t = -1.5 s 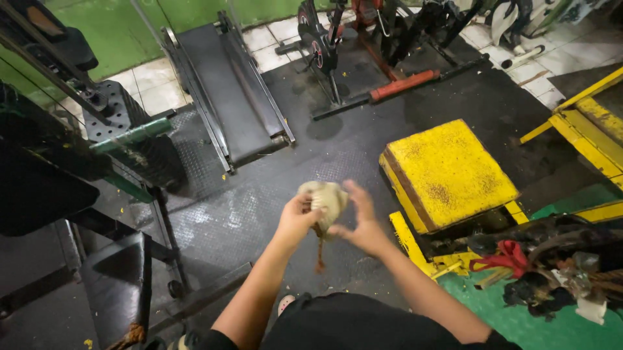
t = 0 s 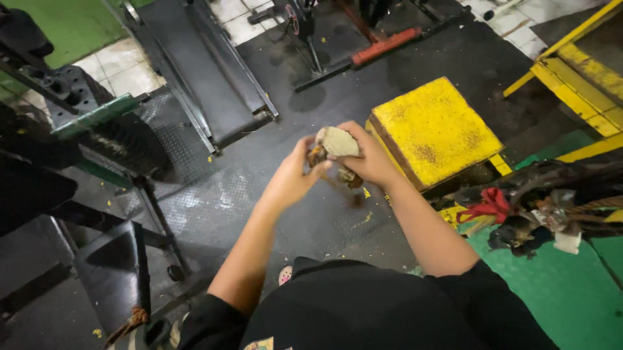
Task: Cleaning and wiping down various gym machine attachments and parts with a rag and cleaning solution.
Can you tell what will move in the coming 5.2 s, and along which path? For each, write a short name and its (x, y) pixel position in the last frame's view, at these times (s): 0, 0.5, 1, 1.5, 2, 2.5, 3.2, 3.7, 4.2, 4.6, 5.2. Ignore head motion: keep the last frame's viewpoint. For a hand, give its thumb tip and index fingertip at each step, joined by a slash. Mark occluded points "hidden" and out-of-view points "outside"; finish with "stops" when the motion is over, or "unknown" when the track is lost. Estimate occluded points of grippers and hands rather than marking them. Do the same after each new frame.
beige rag: (340, 144) (360, 154) (259, 187) (75, 104) (79, 126) (78, 123) hidden hidden hidden hidden hidden
short brown knotted rope: (321, 157) (295, 158) (218, 189) (122, 240) (115, 236) (118, 196) (430, 224) outside outside outside (620, 216)
left hand: (330, 164)/(316, 139) (277, 150)/(276, 153) (217, 179)/(226, 177) (148, 235)/(146, 232) (142, 231)/(141, 237) (147, 194)/(149, 198) (394, 215)/(401, 206) (583, 233)/(599, 226) (552, 213)/(578, 199) (538, 246)/(580, 200) (485, 234)/(501, 185)
right hand: (332, 158)/(335, 136) (361, 161)/(366, 137) (259, 199)/(257, 179) (83, 131)/(86, 93) (88, 138)/(63, 104) (115, 161)/(105, 130) (416, 242)/(423, 232) (587, 268)/(606, 271) (576, 242)/(607, 243) (563, 240)/(599, 239) (479, 257)/(509, 252)

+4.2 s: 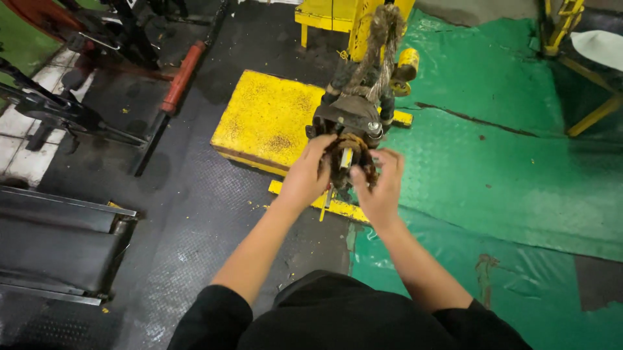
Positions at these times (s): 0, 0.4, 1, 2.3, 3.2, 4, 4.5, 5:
beige rag: hidden hidden hidden hidden outside (54, 315) (105, 223) (85, 242)
short brown knotted rope: (350, 146) (355, 144) (337, 151) stops
brown rope loop: hidden hidden hidden outside outside outside (86, 275) (110, 299)
left hand: (328, 159)/(331, 137) (348, 185)/(334, 136) (310, 207)/(281, 167) outside outside (110, 339)/(61, 333) (127, 291)/(94, 273) (127, 303)/(126, 278)
right hand: (360, 166)/(374, 154) (355, 170)/(371, 152) (323, 227)/(330, 210) outside outside (76, 334)/(86, 299) (123, 204)/(101, 216) (97, 229)/(100, 232)

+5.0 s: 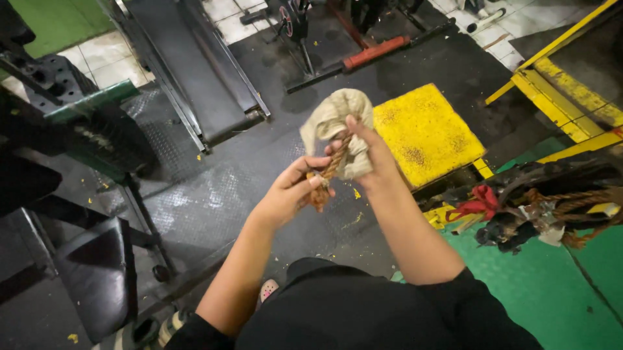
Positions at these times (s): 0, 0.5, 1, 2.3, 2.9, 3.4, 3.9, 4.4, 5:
beige rag: (341, 122) (380, 102) (249, 186) (105, 124) stops
brown rope loop: (329, 170) (303, 144) (265, 195) (263, 184) (513, 231) (547, 199) (546, 193) (559, 198) (572, 194)
left hand: (319, 182)/(326, 165) (290, 165)/(297, 146) (257, 189)/(265, 183) (272, 214)/(263, 193) (480, 246)/(492, 224) (509, 226)/(531, 199) (496, 220)/(543, 201) (499, 211)/(550, 189) (502, 211)/(548, 188)
right hand: (349, 120)/(341, 122) (366, 114)/(363, 105) (259, 176)/(257, 168) (273, 185)/(274, 163) (489, 239)/(488, 230) (528, 213)/(522, 215) (530, 213)/(525, 213) (550, 212)/(557, 214) (563, 217)/(576, 208)

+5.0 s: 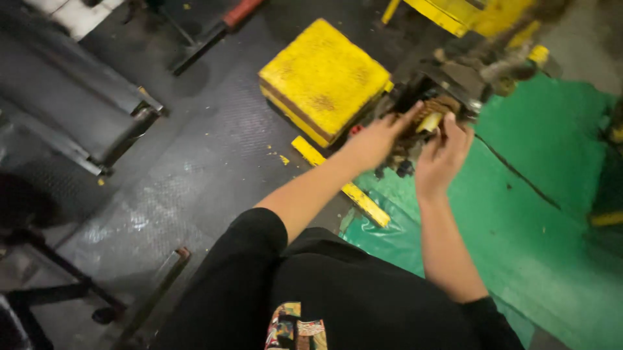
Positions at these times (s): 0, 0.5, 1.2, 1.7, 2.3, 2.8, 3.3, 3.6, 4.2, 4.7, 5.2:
brown rope loop: (435, 107) (420, 122) hidden hidden hidden hidden hidden hidden hidden hidden hidden
left hand: (391, 141)/(418, 105) (335, 175)/(324, 126) outside outside outside outside outside outside outside outside outside
right hand: (438, 131)/(444, 119) (402, 147)/(438, 144) (118, 185)/(105, 165) (123, 111)/(114, 101) (165, 10)/outside outside outside outside outside outside outside

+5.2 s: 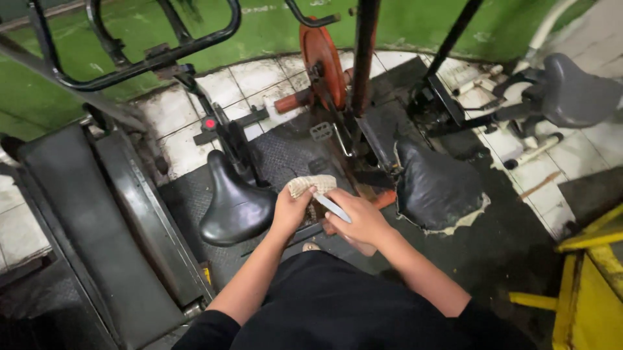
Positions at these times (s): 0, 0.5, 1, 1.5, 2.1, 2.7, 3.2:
beige rag: (311, 187) (339, 189) (357, 215) (382, 202) (428, 172) (534, 171) (551, 121)
pink spray bottle: (343, 222) (383, 233) (500, 196) (484, 220) (524, 227) stops
left hand: (311, 188)/(312, 182) (341, 189)/(341, 184) (352, 208)/(351, 199) (376, 198)/(371, 189) (420, 172)/(408, 149) (527, 169)/(524, 155) (550, 115)/(546, 105)
right hand: (328, 216)/(325, 193) (363, 227)/(362, 202) (493, 170)/(507, 154) (434, 210)/(442, 181) (464, 245)/(494, 206) (511, 218)/(518, 211) (520, 259)/(518, 257)

